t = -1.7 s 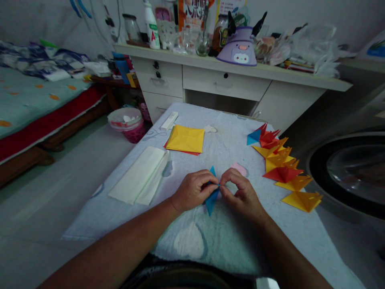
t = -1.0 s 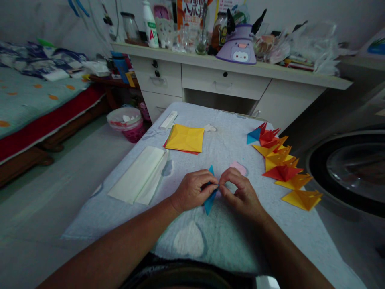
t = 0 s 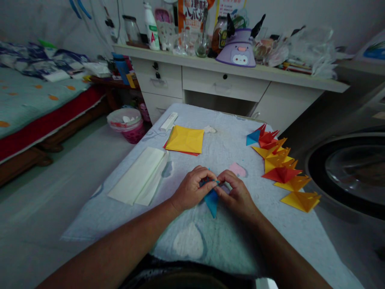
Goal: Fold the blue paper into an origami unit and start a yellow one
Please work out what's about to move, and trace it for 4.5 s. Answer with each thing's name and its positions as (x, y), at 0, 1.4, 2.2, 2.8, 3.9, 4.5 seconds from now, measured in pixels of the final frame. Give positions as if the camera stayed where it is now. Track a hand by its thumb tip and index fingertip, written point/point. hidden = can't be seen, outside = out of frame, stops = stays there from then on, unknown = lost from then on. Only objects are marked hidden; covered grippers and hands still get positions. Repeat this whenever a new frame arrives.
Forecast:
blue origami piece: (211, 197) (213, 185) (214, 183) (221, 172) (228, 169) (243, 144)
left hand: (215, 183)/(216, 184) (218, 187)/(214, 165) (207, 177)/(212, 177) (206, 176)/(210, 168) (204, 180)/(210, 167) (206, 183)/(211, 170)
right hand: (215, 188)/(217, 187) (217, 184)/(219, 186) (226, 185)/(214, 171) (230, 177)/(228, 174) (232, 173)/(239, 169) (249, 153)/(245, 146)

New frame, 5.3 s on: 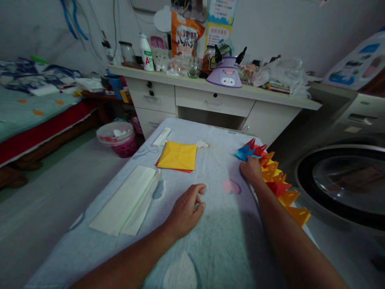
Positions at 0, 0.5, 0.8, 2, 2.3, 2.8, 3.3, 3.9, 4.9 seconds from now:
yellow paper sheet: (178, 156) (178, 156) (178, 156) (178, 156) (178, 156) (179, 156) (180, 156) (179, 156) (186, 153)
left hand: (201, 205)/(206, 189) (201, 205)/(206, 189) (201, 205)/(207, 191) (186, 180)/(192, 169) (185, 174)/(184, 155) (184, 169)/(184, 159) stops
right hand: (244, 162)/(244, 160) (245, 165)/(246, 159) (235, 173)/(237, 165) (218, 188)/(217, 181) stops

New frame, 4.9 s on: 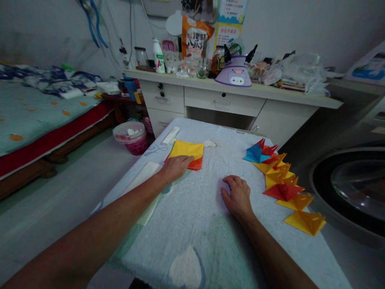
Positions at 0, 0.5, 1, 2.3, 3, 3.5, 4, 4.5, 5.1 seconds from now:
yellow paper sheet: (193, 151) (197, 149) (218, 179) (214, 192) stops
right hand: (224, 188)/(223, 181) (225, 188)/(224, 180) (247, 177)/(241, 170) (224, 191)/(222, 185) (232, 206)/(226, 210) (230, 200)/(231, 203) (227, 190)/(228, 181) (227, 193)/(227, 184) (228, 193)/(230, 192)

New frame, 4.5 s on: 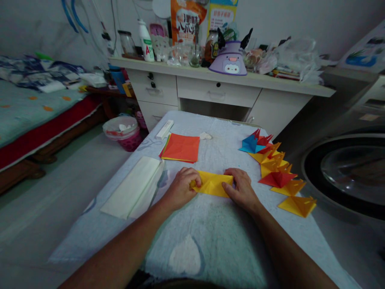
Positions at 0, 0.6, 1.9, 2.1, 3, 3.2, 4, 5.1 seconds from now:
left hand: (193, 188)/(199, 189) (200, 180)/(197, 181) (195, 172)/(193, 175) (195, 172)/(193, 175) (196, 179)/(195, 183) (196, 179)/(195, 182) (200, 187)/(204, 186) (191, 195)/(202, 185)
right hand: (224, 183)/(224, 175) (224, 183)/(227, 183) (227, 179)/(228, 183) (229, 177)/(228, 180) (227, 178)/(228, 171) (227, 177)/(228, 170) (209, 188)/(213, 183) (229, 196)/(231, 168)

